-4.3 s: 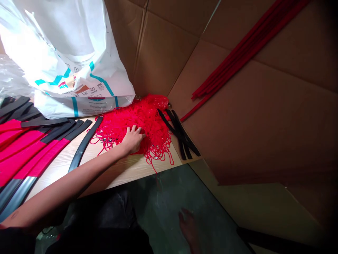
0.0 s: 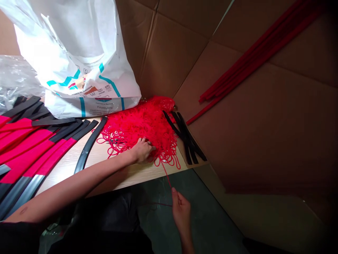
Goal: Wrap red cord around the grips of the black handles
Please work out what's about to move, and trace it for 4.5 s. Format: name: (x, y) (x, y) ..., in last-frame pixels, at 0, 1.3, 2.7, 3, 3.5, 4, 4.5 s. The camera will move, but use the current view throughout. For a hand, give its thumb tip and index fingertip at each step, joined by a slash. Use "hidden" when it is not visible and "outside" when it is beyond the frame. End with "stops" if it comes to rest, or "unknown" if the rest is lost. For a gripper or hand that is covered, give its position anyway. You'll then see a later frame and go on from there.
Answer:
tangled red cord: (143, 128) (146, 128) (150, 128) (151, 129) (147, 127) stops
left hand: (153, 157)/(153, 149) (149, 143)/(149, 138) (155, 154)/(154, 147) (151, 151)/(150, 148) (138, 138)/(139, 129) (146, 143)/(146, 136) (155, 162)/(154, 156)
right hand: (173, 189)/(174, 202) (189, 188)/(190, 204) (202, 185)/(196, 196) (212, 188)/(204, 198) unknown

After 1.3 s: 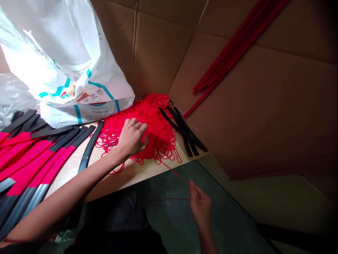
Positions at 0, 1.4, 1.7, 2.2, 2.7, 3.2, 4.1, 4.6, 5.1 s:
left hand: (147, 142)/(146, 137) (154, 151)/(153, 145) (150, 150)/(148, 146) (136, 138)/(136, 130) (144, 142)/(143, 135) (155, 160)/(154, 154) (142, 142)/(139, 145) (140, 151)/(139, 143) (140, 148)/(140, 138)
right hand: (191, 181)/(193, 197) (202, 176)/(197, 187) (212, 178)/(205, 188) unknown

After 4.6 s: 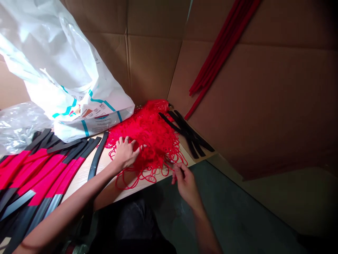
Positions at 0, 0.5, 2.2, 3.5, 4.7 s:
left hand: (142, 157)/(141, 149) (143, 154)/(142, 144) (147, 149)/(144, 143) (139, 134)/(137, 130) (147, 145)/(144, 139)
right hand: (174, 165)/(173, 173) (171, 168)/(171, 177) (226, 218)/(228, 230) (256, 214)/(264, 229) unknown

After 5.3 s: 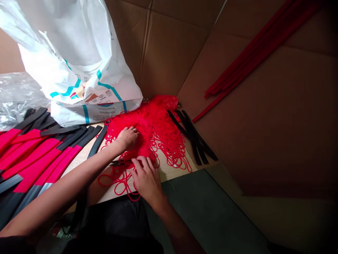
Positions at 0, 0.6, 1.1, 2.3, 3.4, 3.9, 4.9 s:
tangled red cord: (148, 133) (143, 132) (146, 131) (145, 128) (148, 128) (148, 128) (155, 129)
curved black handle: (94, 150) (94, 150) (94, 150) (94, 150) (42, 176) (55, 170) (68, 167)
black thread snips: (119, 163) hidden hidden (122, 165) (92, 159) (97, 146) (95, 149)
small white lighter: hidden hidden hidden hidden (104, 131) (111, 131) (104, 140)
left hand: (142, 142)/(143, 136) (122, 149)/(121, 143) (121, 164)/(118, 158) (123, 171)/(120, 165) (92, 163)/(90, 158) (100, 151)/(96, 148) (186, 182)/(176, 158)
right hand: (131, 169)/(131, 160) (166, 141)/(168, 137) (133, 129)/(133, 119) (146, 114)/(151, 109) (100, 129)/(101, 124) (110, 137)/(114, 134) (188, 193)/(178, 184)

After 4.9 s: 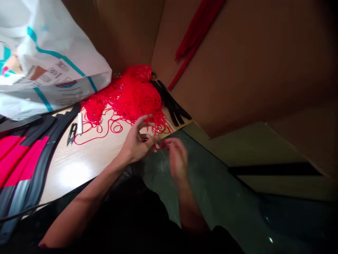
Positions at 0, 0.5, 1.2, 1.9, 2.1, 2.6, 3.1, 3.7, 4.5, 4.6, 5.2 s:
tangled red cord: (129, 99) (140, 99) (141, 101) (126, 98) (127, 100) (124, 100) (128, 101) (133, 103) (130, 98) (127, 98) (116, 80)
curved black handle: (172, 102) (172, 102) (172, 102) (172, 102) (172, 102) (172, 102) (172, 102) (172, 102) (184, 89) (169, 87) (23, 29)
left hand: (164, 135)/(153, 120) (141, 126)/(133, 113) (179, 179)/(174, 187) (108, 184)/(117, 178) (151, 187)/(153, 184) (187, 160)/(178, 157) (163, 179)/(168, 170) unknown
right hand: (168, 146)/(160, 142) (165, 194)/(166, 192) (183, 174)/(182, 182) unknown

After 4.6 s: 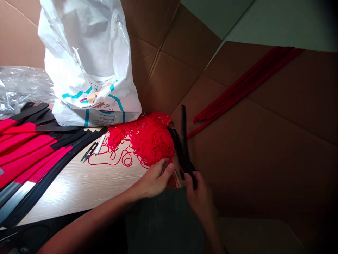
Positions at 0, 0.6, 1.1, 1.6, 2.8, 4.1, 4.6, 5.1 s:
tangled red cord: (148, 140) (144, 126) (123, 124) (123, 119) (143, 107) (135, 121) (145, 108) (147, 111)
curved black handle: (186, 147) (119, 98) (109, 79) (109, 97) (43, 22) (42, 49) (46, 58) (50, 60)
left hand: (173, 164)/(173, 169) (120, 92)/(124, 103) (109, 84)/(111, 96) (110, 88)/(119, 98) (81, 67)/(96, 64) (76, 63)/(88, 77) (101, 80)/(104, 92) (113, 88)/(111, 92)
right hand: (186, 173)/(186, 176) (132, 141)/(137, 150) (122, 107)/(123, 110) (122, 102)/(123, 98) (109, 104)/(111, 112) (150, 91)/(151, 96) (117, 95)/(113, 96) (117, 97)/(114, 95)

